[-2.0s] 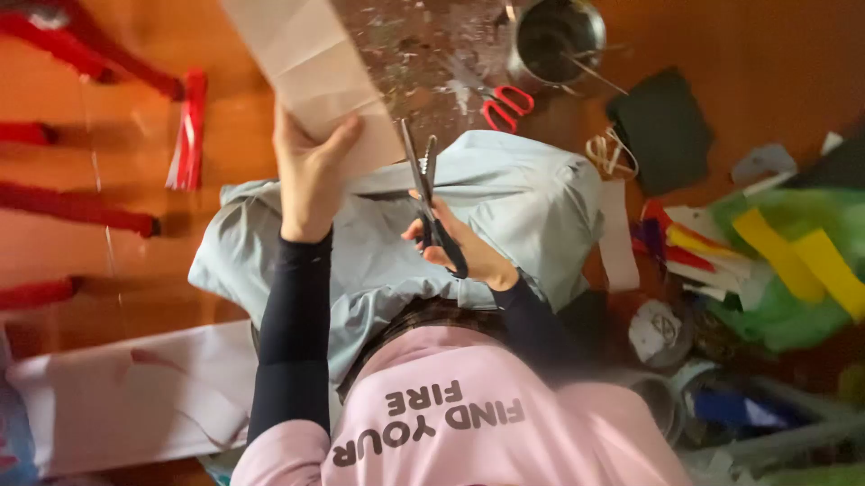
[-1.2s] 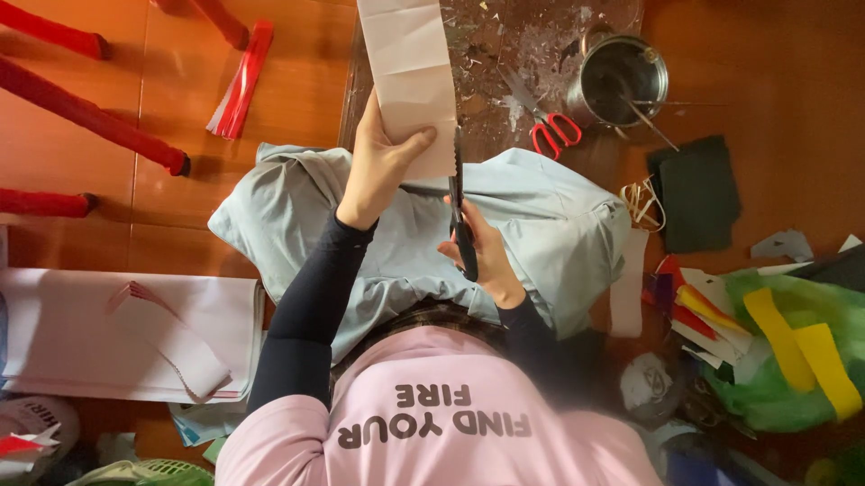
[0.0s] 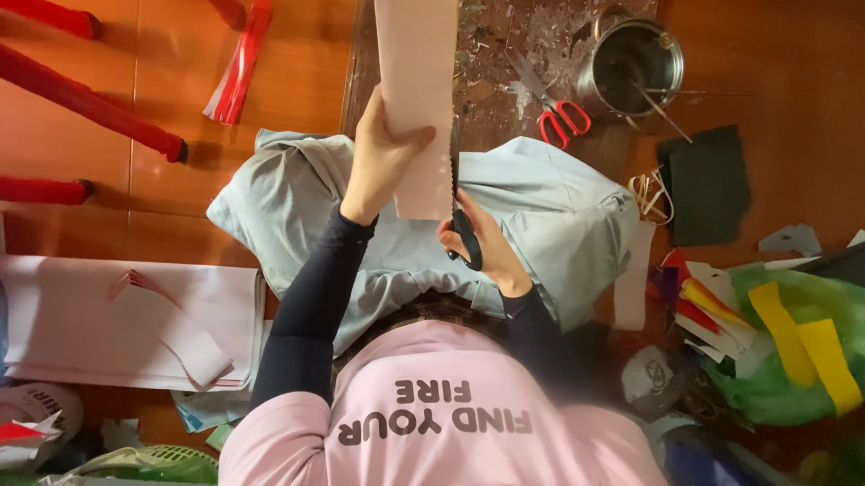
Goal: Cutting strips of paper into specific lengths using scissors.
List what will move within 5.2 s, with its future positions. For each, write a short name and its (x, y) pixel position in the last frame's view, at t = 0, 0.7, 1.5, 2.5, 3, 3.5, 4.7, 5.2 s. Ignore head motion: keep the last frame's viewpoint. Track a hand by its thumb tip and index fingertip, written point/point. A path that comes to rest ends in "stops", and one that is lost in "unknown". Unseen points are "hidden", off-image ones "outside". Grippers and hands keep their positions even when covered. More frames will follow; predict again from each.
stack of white and yellow paper strips: (419, 97) (431, 127) (430, 140) (457, 187) (429, 133) (411, 142) (369, 103) (369, 104)
black-handled pinking shears: (458, 200) (461, 192) (461, 193) (490, 182) (489, 175) (463, 190) (444, 233) (439, 223)
left hand: (431, 131)/(412, 82) (438, 152)/(425, 106) (429, 141)/(400, 82) (461, 184)/(451, 131) (428, 135)/(425, 106) (379, 116)/(406, 110) (389, 115)/(351, 67) (394, 123)/(358, 74)
right hand: (439, 236)/(444, 191) (449, 233)/(445, 184) (450, 234)/(453, 187) (465, 210)/(479, 172) (499, 202)/(472, 172) (484, 220)/(428, 207) (428, 274)/(432, 213) (423, 267)/(428, 209)

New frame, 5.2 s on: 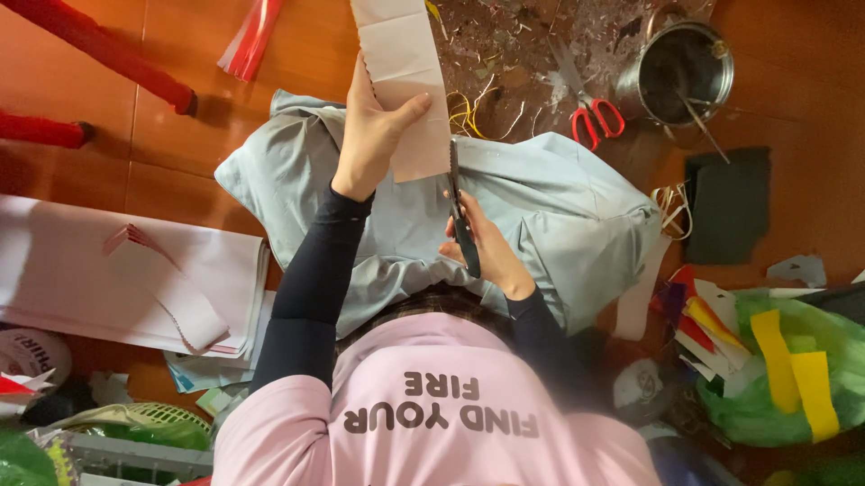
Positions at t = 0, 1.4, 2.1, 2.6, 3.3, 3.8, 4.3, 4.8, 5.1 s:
stack of white and yellow paper strips: (403, 76) (463, 117) (458, 136) (461, 149) (465, 168) (450, 154) (356, 141) (376, 136) (377, 138)
black-handled pinking shears: (458, 209) (478, 196) (468, 200) (470, 201) (483, 186) (480, 164) (593, 84) (584, 103) (584, 103)
bunch of thin paper trimmings: (470, 111) (470, 111) (470, 111) (470, 111) (470, 111) (470, 111) (470, 111) (480, 99) (458, 124)
left hand: (427, 99)/(395, 40) (478, 161)/(463, 102) (465, 118)/(444, 53) (472, 130)/(451, 74) (477, 152)/(463, 99) (457, 145)/(451, 100) (383, 109)/(386, 86) stops
right hand: (436, 253)/(448, 193) (468, 231)/(462, 199) (461, 235)/(462, 190) (457, 227)/(460, 191) (466, 208)/(475, 172) (472, 192)/(479, 170) (593, 116)/(609, 76) (465, 107)/(471, 89) (440, 143)/(450, 142)

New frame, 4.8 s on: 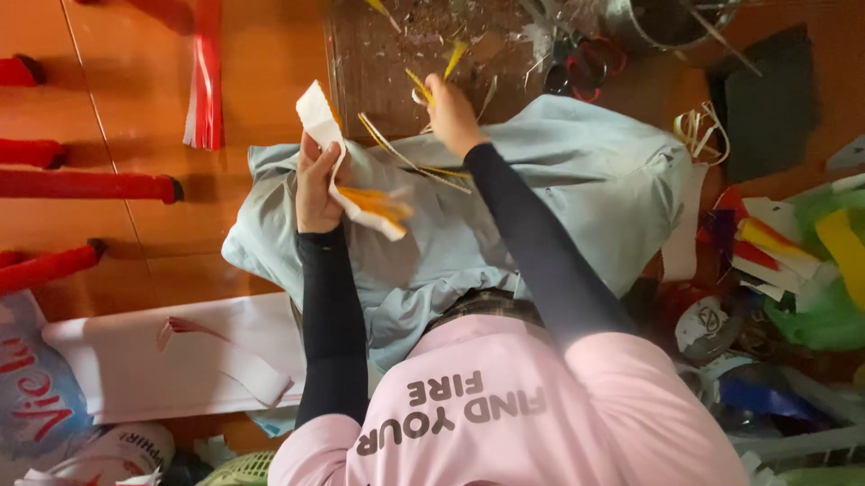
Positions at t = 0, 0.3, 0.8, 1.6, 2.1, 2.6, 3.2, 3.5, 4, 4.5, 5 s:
stack of white and yellow paper strips: (341, 169) (339, 173) (342, 167) (350, 179) (352, 184) (447, 162) (361, 160) (404, 171) (425, 186) (426, 174) (414, 168)
bunch of thin paper trimmings: (432, 97) (421, 129) (552, 81) (698, 135) stops
left hand: (336, 141)/(329, 117) (336, 142)/(330, 118) (338, 146)/(332, 122) (349, 151)/(340, 124) (350, 156)/(340, 124) (456, 156)/(423, 111) (346, 147)/(368, 124) (412, 167)/(420, 166) (432, 180)/(432, 167) (405, 175)/(416, 160) (397, 178)/(396, 161)
right hand: (427, 104)/(427, 84) (412, 149)/(423, 144) (534, 103)/(539, 106) (643, 99)/(643, 113) (577, 92)/(584, 91) (470, 198)/(477, 161) (450, 253)/(452, 255) outside (444, 194)/(461, 177) (457, 170)/(458, 183) (465, 161)/(471, 180)

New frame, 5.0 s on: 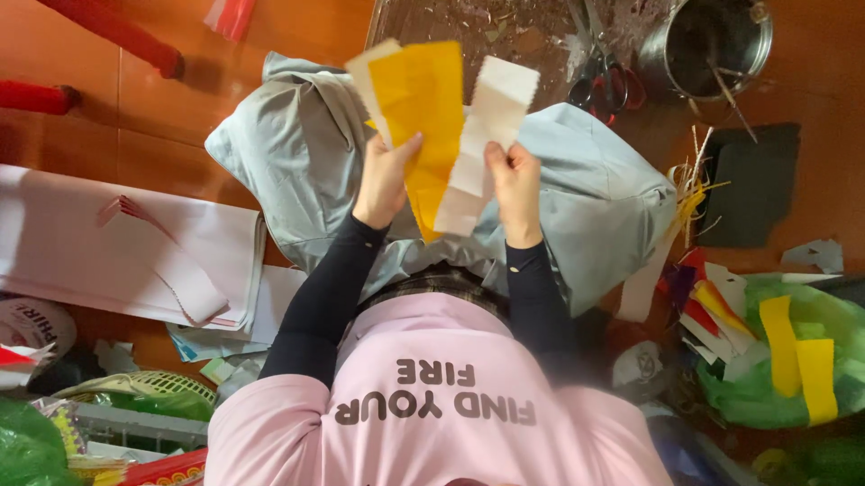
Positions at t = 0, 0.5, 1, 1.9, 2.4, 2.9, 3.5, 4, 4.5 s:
stack of white and yellow paper strips: (439, 132) (436, 130) (443, 140) (371, 79) (377, 80) (371, 72) (354, 64) stops
black-handled pinking shears: (595, 65) (595, 65) (595, 65) (591, 52) (591, 55) (547, 56) stops
red-handled scissors: (611, 78) (611, 78) (611, 78) (611, 78) (611, 78) (602, 65) (600, 52) (426, 240) (423, 231)
left hand: (420, 136)/(424, 118) (421, 135)/(427, 121) (430, 130)/(443, 125) (343, 62)/(369, 42) (343, 72)/(362, 59) (337, 70)/(354, 56) (319, 60)/(336, 49) (318, 57)/(337, 40) (320, 61)/(337, 39)
right hand: (491, 144)/(489, 164) (476, 147)/(473, 143) (460, 143)/(476, 107) (591, 81)/(611, 56) (579, 86)/(611, 55) (600, 78)/(614, 69) (597, 78)/(615, 49) (441, 280)/(410, 250) (447, 256)/(408, 239)

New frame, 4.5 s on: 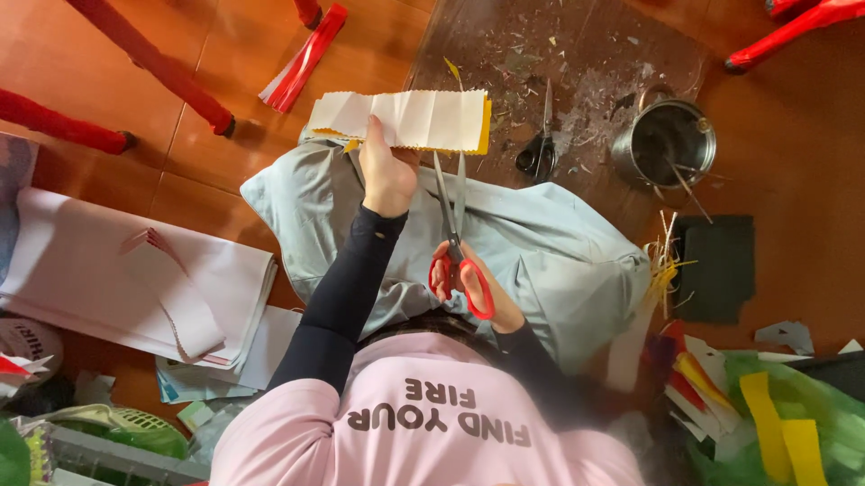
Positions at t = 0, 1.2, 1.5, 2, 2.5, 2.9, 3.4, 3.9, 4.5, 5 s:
stack of white and yellow paper strips: (401, 120) (393, 125) (439, 155) (460, 175) (465, 167) (466, 180) (464, 184) (464, 177) (460, 181) (462, 172)
red-handled scissors: (454, 243) (580, 160) (610, 165) stops
left hand: (372, 118)/(387, 104) (375, 114)/(390, 100) (443, 166)/(447, 151) (445, 173)/(456, 175) (449, 171)/(460, 170) (448, 170)/(468, 188) (441, 169)/(458, 187) (452, 176)/(462, 173) (449, 182)/(457, 184) (446, 179)/(472, 181)
right hand: (472, 266)/(435, 259) (579, 173)/(591, 159) (561, 161)/(567, 149) (482, 187)/(485, 195) (505, 189)/(517, 182) (481, 193)/(499, 165) (494, 191)/(514, 177) (485, 192)/(485, 189) (495, 188)/(496, 187) (459, 198)/(475, 182)

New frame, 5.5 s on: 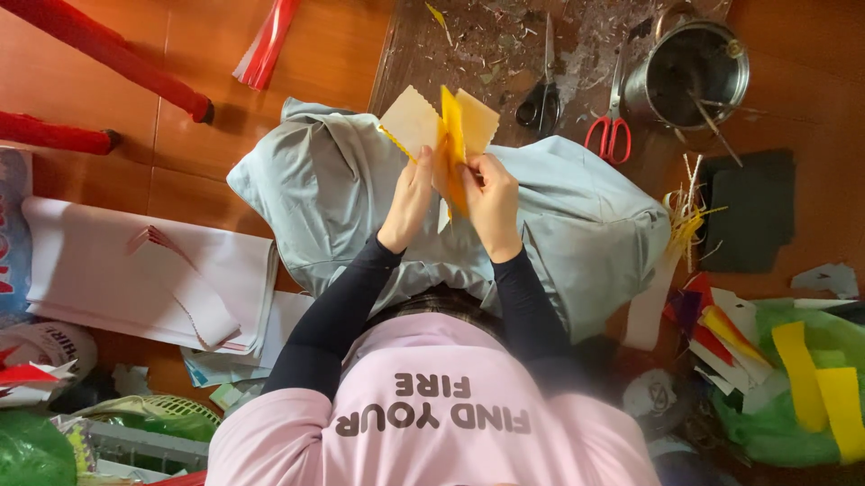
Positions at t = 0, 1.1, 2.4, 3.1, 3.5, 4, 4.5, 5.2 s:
stack of white and yellow paper strips: (443, 142) (452, 157) (448, 149) (462, 150) (468, 130) (470, 132) (437, 161) (453, 219)
left hand: (423, 149)/(446, 147) (398, 133)/(408, 139) (432, 143)/(428, 171) (418, 142)/(451, 156) (444, 142)/(456, 135) (454, 161)/(455, 132) (405, 117)/(450, 107) (441, 156)/(490, 180)
right hand: (465, 167)/(465, 163) (538, 142)/(573, 110) (500, 149)/(501, 146) (485, 153)/(485, 152) (456, 170)/(455, 160) (459, 168)/(499, 125) (441, 203)/(487, 126) (483, 166)/(485, 149)

